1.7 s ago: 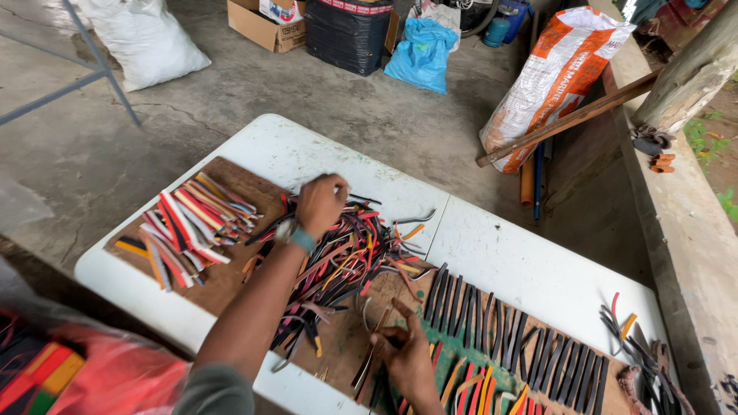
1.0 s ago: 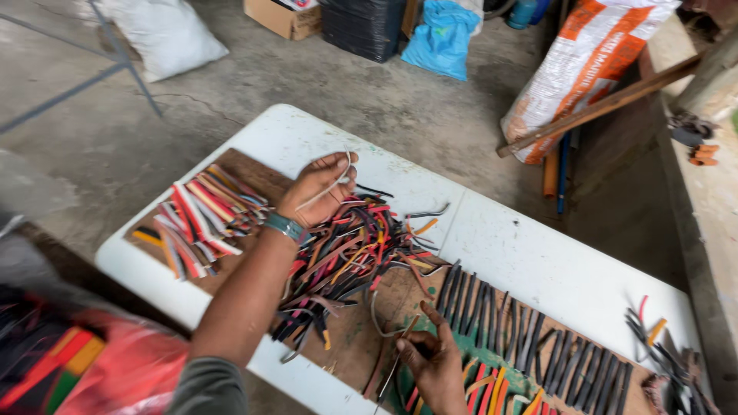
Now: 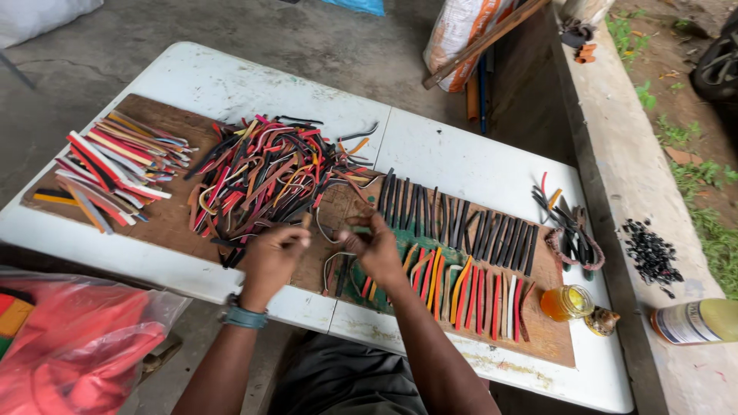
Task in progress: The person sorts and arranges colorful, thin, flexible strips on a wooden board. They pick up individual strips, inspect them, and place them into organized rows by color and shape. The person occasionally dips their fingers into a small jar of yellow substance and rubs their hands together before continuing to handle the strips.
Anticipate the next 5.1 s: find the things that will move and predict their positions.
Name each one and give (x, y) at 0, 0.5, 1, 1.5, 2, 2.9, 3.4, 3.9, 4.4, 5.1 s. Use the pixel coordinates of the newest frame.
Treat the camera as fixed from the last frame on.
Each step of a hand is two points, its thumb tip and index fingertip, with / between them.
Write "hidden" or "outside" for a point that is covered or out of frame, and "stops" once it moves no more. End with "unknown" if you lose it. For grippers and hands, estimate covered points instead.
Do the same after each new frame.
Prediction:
long white strip: (292, 199) (317, 243) (290, 226) stops
tan leather strip: hidden hidden hidden (292, 243) (424, 293) (435, 318) (432, 320) (430, 317) (435, 308) (435, 304)
left hand: (307, 246)/(306, 240) (323, 250)/(322, 240) (266, 224)/(247, 208) (293, 245)/(293, 225) (419, 285)/(426, 261) (427, 315)/(445, 275) (429, 317)/(446, 278) (428, 312)/(445, 274) (425, 296)/(435, 266) (427, 314)/(447, 272)
right hand: (340, 235)/(354, 205) (553, 294)/(573, 273) (564, 320)/(584, 299) (540, 312)/(557, 289) (545, 315)/(565, 288) (500, 364)/(479, 289) (479, 354)/(477, 293) (460, 363)/(464, 307) (427, 351)/(459, 303) (447, 369)/(451, 314)

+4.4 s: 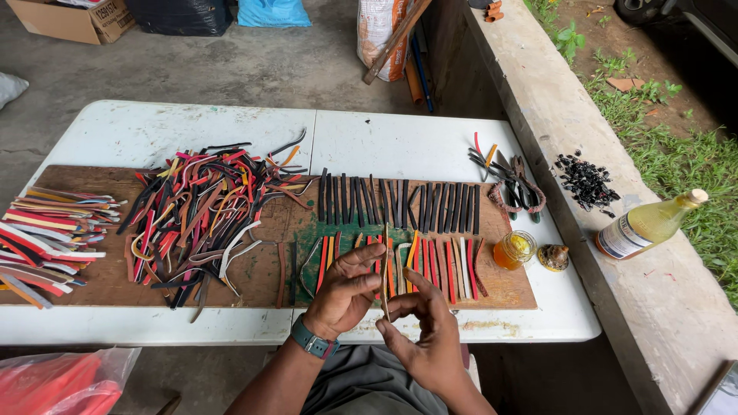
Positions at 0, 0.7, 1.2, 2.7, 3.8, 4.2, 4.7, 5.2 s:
tan leather strip: (385, 288) (380, 285) (383, 280) (379, 282) (375, 284) (295, 268) (290, 280) (304, 261)
left hand: (375, 280)/(381, 249) (372, 295)/(387, 251) (368, 302)/(391, 242) (366, 310)/(389, 243) (362, 316)/(382, 245) (295, 298)/(291, 236) (283, 310)/(288, 256) (299, 289)/(286, 247)
right hand: (382, 330)/(405, 278) (392, 341)/(388, 289) (390, 355)/(386, 305) (390, 322)/(392, 275) (371, 377)/(369, 328) (485, 309)/(492, 268) (295, 245)/(297, 195) (307, 226)/(298, 191)

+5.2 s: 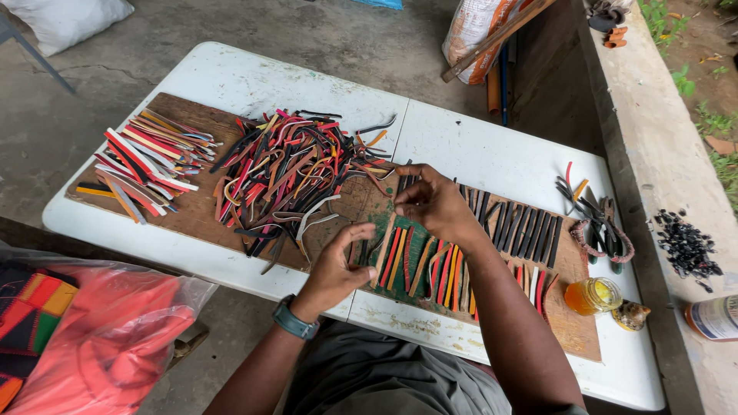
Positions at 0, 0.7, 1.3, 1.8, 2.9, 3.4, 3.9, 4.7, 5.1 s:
long white strip: (306, 216) (306, 216) (306, 216) (306, 216) (329, 201) (352, 199) (300, 176) (289, 188) (283, 196)
tan leather strip: (384, 246) (553, 334) (576, 305) stops
dark brown strip with white edge: hidden hidden hidden hidden hidden hidden hidden (343, 199) (425, 239)
left hand: (375, 272)/(372, 227) (532, 360)/(536, 318) (468, 329)/(464, 294) (416, 321)/(411, 297) (323, 222)/(318, 208) (335, 190)/(329, 177) (292, 157)/(291, 155) (337, 174)/(333, 153) (418, 239)/(421, 206)
right hand: (399, 213)/(398, 176) (585, 315)/(588, 266) (581, 275)/(587, 255) (577, 269)/(571, 249) (590, 276)/(626, 234) (604, 299)/(614, 279) (596, 303)/(603, 290) (599, 297)/(616, 284) (489, 294)/(506, 264)

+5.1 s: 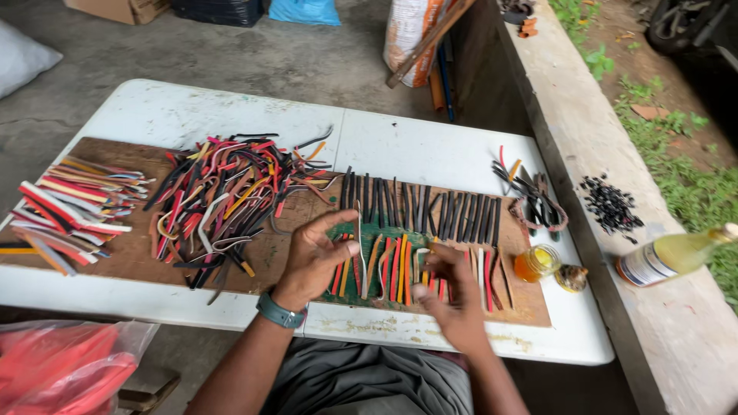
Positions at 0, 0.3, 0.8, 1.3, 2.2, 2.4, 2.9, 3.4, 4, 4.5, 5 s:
dark brown strip with white edge: (360, 244) (376, 295) (376, 304) (379, 307) (393, 284) (399, 288) (398, 286) (394, 274) (398, 271) (399, 264) (386, 270)
left hand: (353, 246)/(353, 214) (370, 291)/(381, 251) (372, 302)/(385, 261) (377, 297)/(391, 256) (385, 290)/(388, 273) (389, 302)/(395, 266) (389, 300)/(397, 259) (393, 299)/(397, 251) (397, 303)/(392, 237) (395, 299)/(390, 230) (381, 303)/(380, 233)
right hand: (426, 287)/(438, 257) (415, 313)/(406, 256) (408, 327)/(402, 271) (401, 355)/(394, 303) (426, 353)/(415, 297) (414, 354)/(411, 299) (412, 357)/(414, 305) (408, 329)/(432, 279) (407, 348)/(403, 294) (405, 347)/(410, 301) (410, 365)/(413, 328)

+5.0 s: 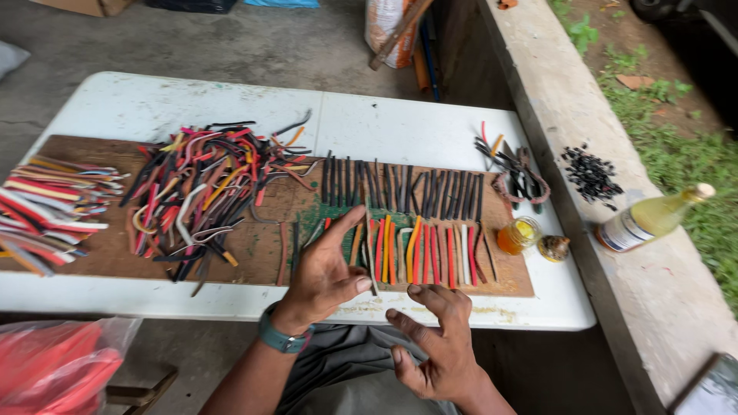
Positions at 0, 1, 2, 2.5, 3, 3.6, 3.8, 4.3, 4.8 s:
dark brown strip with white edge: (370, 248) (297, 255) (278, 254) stops
orange-tan and white strip: hidden hidden hidden hidden hidden (325, 222) (350, 233) (373, 259) (398, 286)
left hand: (366, 280)/(363, 212) (291, 292)/(285, 255) (247, 253)/(245, 244) (199, 195)/(195, 191) (180, 182)/(175, 183) (330, 227)/(331, 209) (345, 241)/(349, 230) (369, 265)/(369, 251) (388, 280)/(399, 246)
right hand: (398, 339)/(399, 303) (312, 234)/(307, 199) (318, 209)/(317, 172) (411, 258)/(419, 227) (440, 267)/(450, 250) (542, 254)/(554, 230) (521, 252)/(530, 228) (526, 253)/(538, 232) (471, 323)/(456, 267)

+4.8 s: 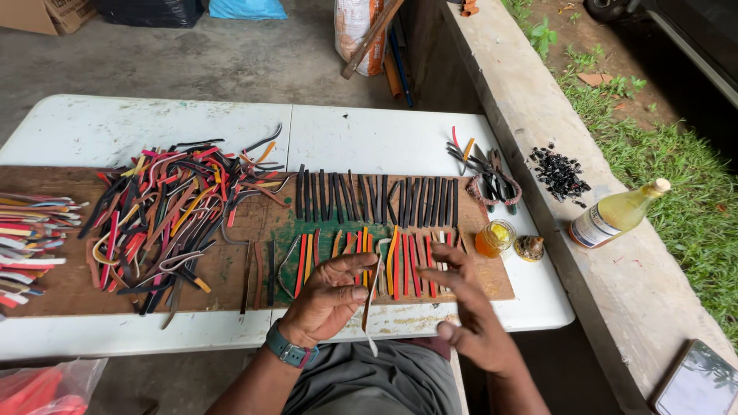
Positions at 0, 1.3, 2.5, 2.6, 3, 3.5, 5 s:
orange-tan and white strip: (370, 300) (360, 300) (376, 281) (376, 279) (368, 289) (370, 295) (383, 280)
right hand: (442, 330)/(425, 276) (387, 333)/(381, 280) (377, 302)/(410, 256) (375, 306)/(408, 259) (393, 336)/(397, 288) (389, 337)/(390, 287) (503, 254)/(507, 241)

